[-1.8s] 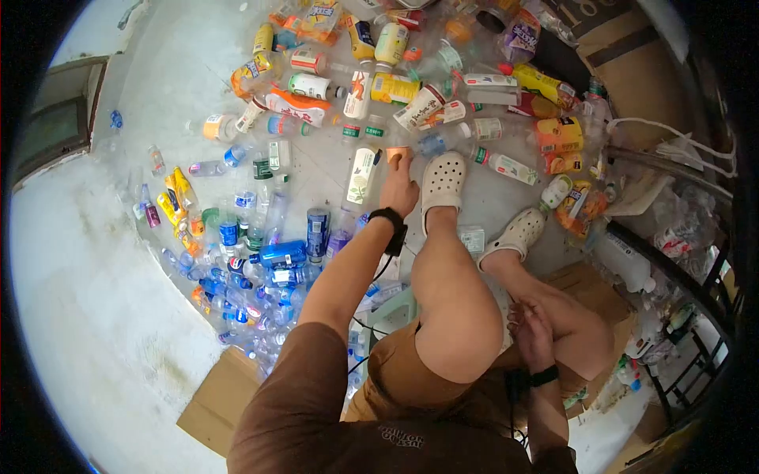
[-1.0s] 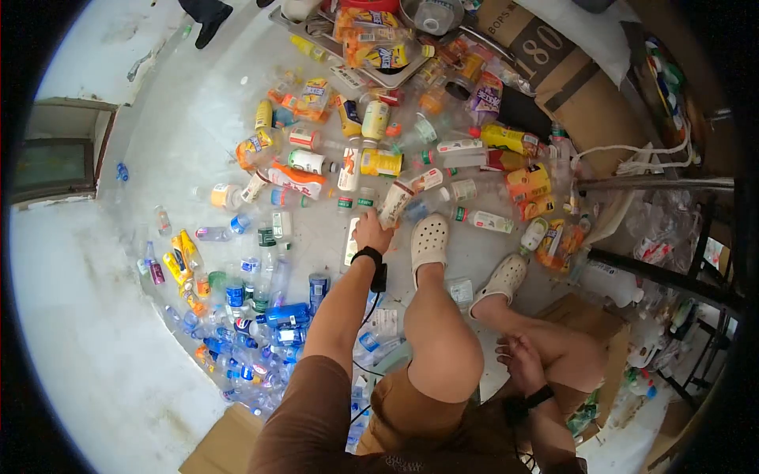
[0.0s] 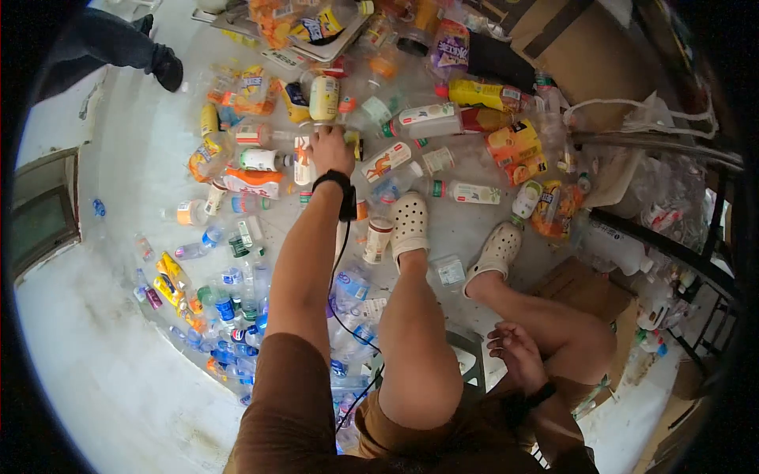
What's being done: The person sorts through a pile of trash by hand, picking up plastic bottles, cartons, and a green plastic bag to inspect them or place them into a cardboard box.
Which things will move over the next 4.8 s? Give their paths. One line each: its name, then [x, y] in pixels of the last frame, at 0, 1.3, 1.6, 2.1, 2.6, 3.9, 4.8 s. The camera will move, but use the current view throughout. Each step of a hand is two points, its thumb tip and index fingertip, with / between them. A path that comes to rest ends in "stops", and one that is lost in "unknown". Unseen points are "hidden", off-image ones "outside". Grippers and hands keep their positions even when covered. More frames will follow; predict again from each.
clear bottle with pale green label: [377, 110] [588, 419] [579, 402] [577, 383] hidden hidden hidden
large tea bottle with white label and green cap: [431, 124] [431, 124] [431, 124] [431, 124] [431, 124] [426, 149] outside
left hand: [351, 142]/[342, 130] outside outside [386, 472]/[372, 468] [340, 407]/[324, 390] [379, 167]/[379, 142] outside
right hand: [507, 340]/[500, 328] [574, 430]/[574, 425] [563, 420]/[574, 413] [567, 400]/[579, 392] [587, 417]/[594, 407] [482, 334]/[479, 317] outside/[558, 460]

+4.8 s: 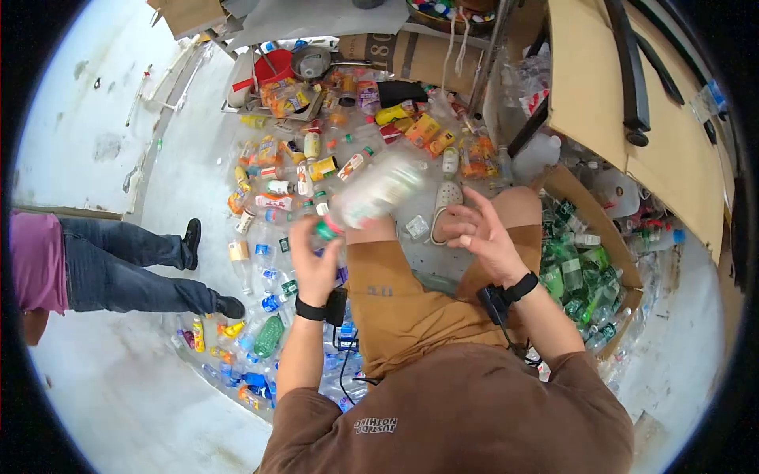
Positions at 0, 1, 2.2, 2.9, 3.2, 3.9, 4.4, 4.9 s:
large tea bottle with white label and green cap: [377, 192] [343, 229] stops
crumpled green plastic bottle: [268, 335] [268, 335] [268, 335] [267, 336] [267, 338] [361, 255] [602, 247] hidden
left hand: [333, 241]/[318, 220] [342, 256]/[337, 253] [286, 327]/[279, 330] [274, 325]/[284, 328] [275, 338]/[278, 338] [289, 305]/[309, 296] [404, 262]/[401, 234] [338, 266]/[331, 246]
right hand: [464, 239]/[466, 192] [440, 227]/[436, 219] [411, 232]/[414, 228] [400, 211]/[408, 214] [400, 213]/[405, 214] [404, 279]/[393, 235] [608, 266]/[604, 268] [584, 263]/[588, 258]

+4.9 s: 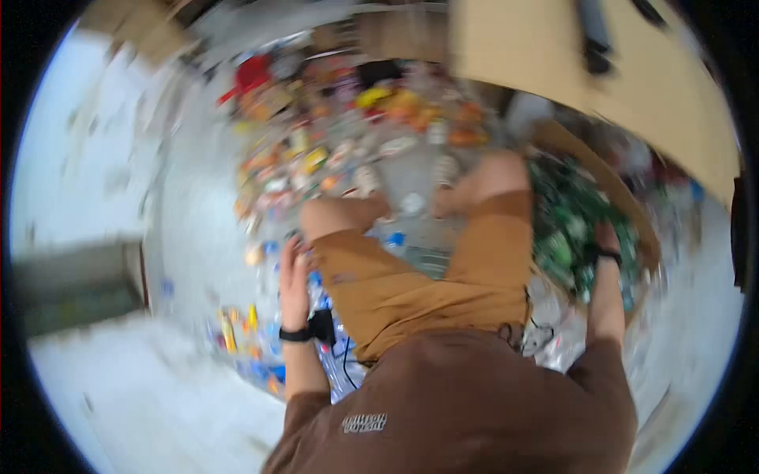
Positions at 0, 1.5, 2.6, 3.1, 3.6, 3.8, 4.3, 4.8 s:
large clear bottle with blue and pink label: [370, 239] [370, 239] [370, 239] [370, 239] [370, 239] [370, 239] [370, 239] [339, 242]
left hand: [300, 257]/[297, 238] [361, 332]/[360, 333] [359, 314]/[354, 305] [355, 333]/[355, 329] [371, 288]/[373, 276] [376, 293]/[379, 286] [369, 272]/[366, 260] [373, 249]/[361, 241]
right hand: [595, 223]/[599, 217] [493, 162]/[488, 156] [489, 158]/[487, 150] [484, 159]/[483, 152] [488, 162]/[487, 153] [482, 164]/[482, 157] [484, 164]/[486, 156] [478, 166]/[478, 161]

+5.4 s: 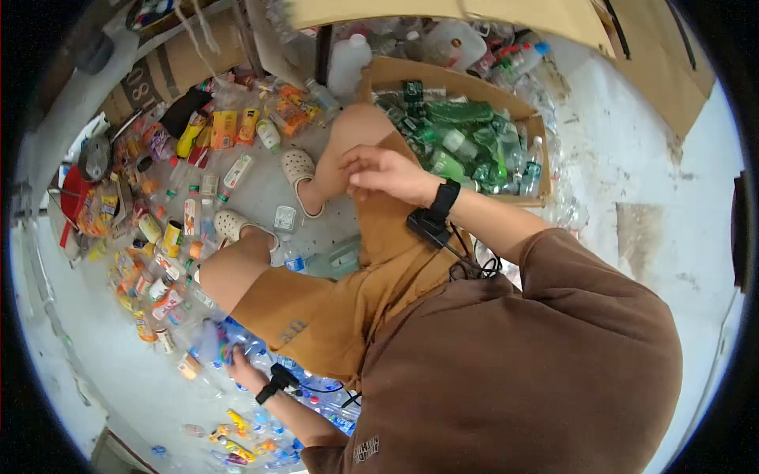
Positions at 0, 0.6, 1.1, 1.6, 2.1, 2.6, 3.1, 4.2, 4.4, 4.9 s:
large clear bottle with blue and pink label: [216, 342] [219, 395] [365, 411] [362, 412] [334, 406] stops
clear bottle with light blue label: [294, 274] [294, 274] [294, 274] [294, 274] [292, 276] [300, 269] [296, 349] hidden hidden hidden
large dark blue bottle: [243, 333] [243, 333] [243, 333] [243, 333] [243, 333] [243, 333] [243, 333] [238, 334] [238, 324] [230, 316]
left hand: [235, 348]/[229, 344] [237, 408]/[228, 402] [372, 408]/[372, 406] [362, 408]/[369, 410] [297, 311]/[285, 305] [306, 290]/[292, 290] [329, 361]/[316, 367] [260, 342]/[242, 348] [247, 333]/[232, 340] [235, 327]/[223, 333]
right hand: [355, 178]/[341, 166] [361, 314]/[324, 301] [347, 243]/[330, 235] [338, 255]/[325, 245] [350, 161]/[342, 151] [335, 157]/[333, 146] [344, 162]/[336, 151] [361, 156]/[348, 145] [346, 156]/[340, 141] [342, 142]/[341, 132]

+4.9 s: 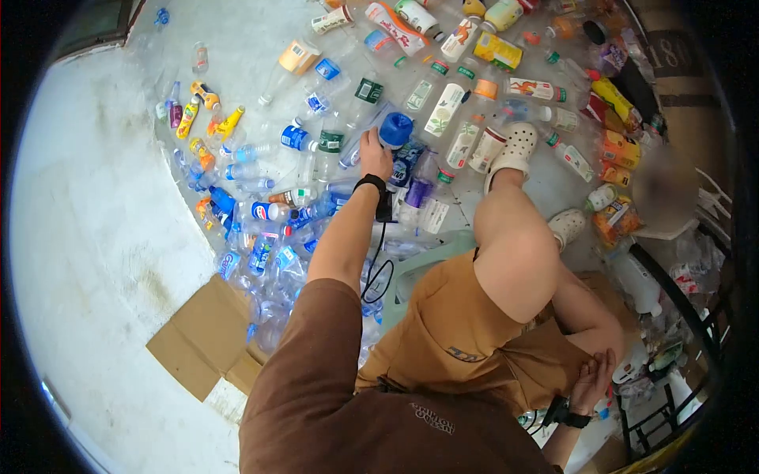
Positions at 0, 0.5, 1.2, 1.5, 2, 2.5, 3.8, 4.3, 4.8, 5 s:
large dark blue bottle: [395, 130] [389, 147] stops
clear water bottle with dark green label: [368, 91] [368, 90] [375, 86] [372, 81] [408, 103] [555, 454] hidden hidden hidden hidden
left hand: [386, 147]/[374, 128] [369, 114]/[347, 100] [371, 113]/[357, 113] [367, 116]/[357, 115] [382, 164]/[376, 143] [539, 445]/[568, 444] [360, 253]/[349, 227] [343, 204]/[333, 191] [331, 175]/[338, 166] [337, 183]/[343, 171]
right hand: [605, 363]/[609, 349] [606, 362]/[611, 349] [606, 360]/[611, 347] [608, 355]/[613, 344] [601, 367]/[605, 354] [543, 467]/[573, 445] [562, 374]/[558, 369] [571, 385]/[570, 380] [585, 386]/[578, 382] [583, 380]/[576, 376]

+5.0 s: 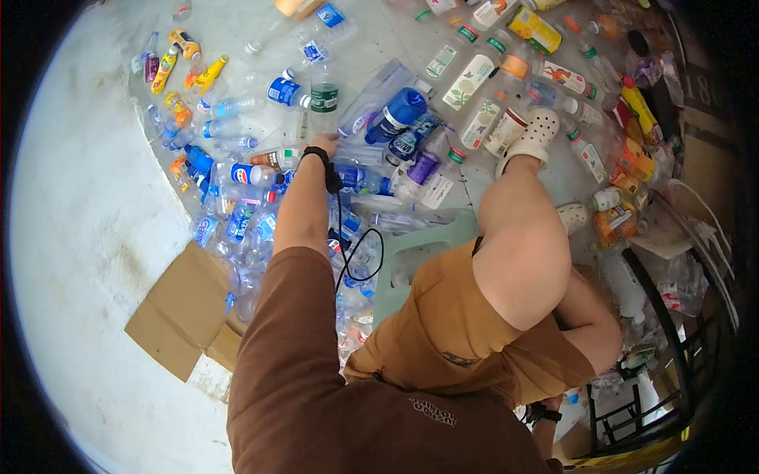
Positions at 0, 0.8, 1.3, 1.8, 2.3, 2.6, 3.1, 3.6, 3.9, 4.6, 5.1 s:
clear water bottle with dark green label: [323, 100] [321, 96] [321, 96] [322, 91] [330, 111] [519, 246] [550, 425] [560, 362] [556, 353] hidden hidden
left hand: [329, 145]/[337, 132] [321, 175]/[311, 162] [326, 153]/[327, 137] [335, 143]/[335, 130] [327, 190]/[332, 182] [401, 376]/[410, 369] [502, 448]/[522, 449] [496, 421]/[520, 414] [491, 421]/[519, 416] [276, 207]/[269, 193] [304, 169]/[295, 156]
right hand: [565, 374]/[558, 369] [550, 369]/[545, 360] [543, 382]/[538, 376] [549, 377]/[544, 372] [550, 366]/[548, 356] [569, 410]/[574, 395] [548, 443]/[565, 424] [557, 384]/[553, 376] [550, 365]/[556, 368] [568, 385]/[567, 378] [597, 378]/[593, 372]

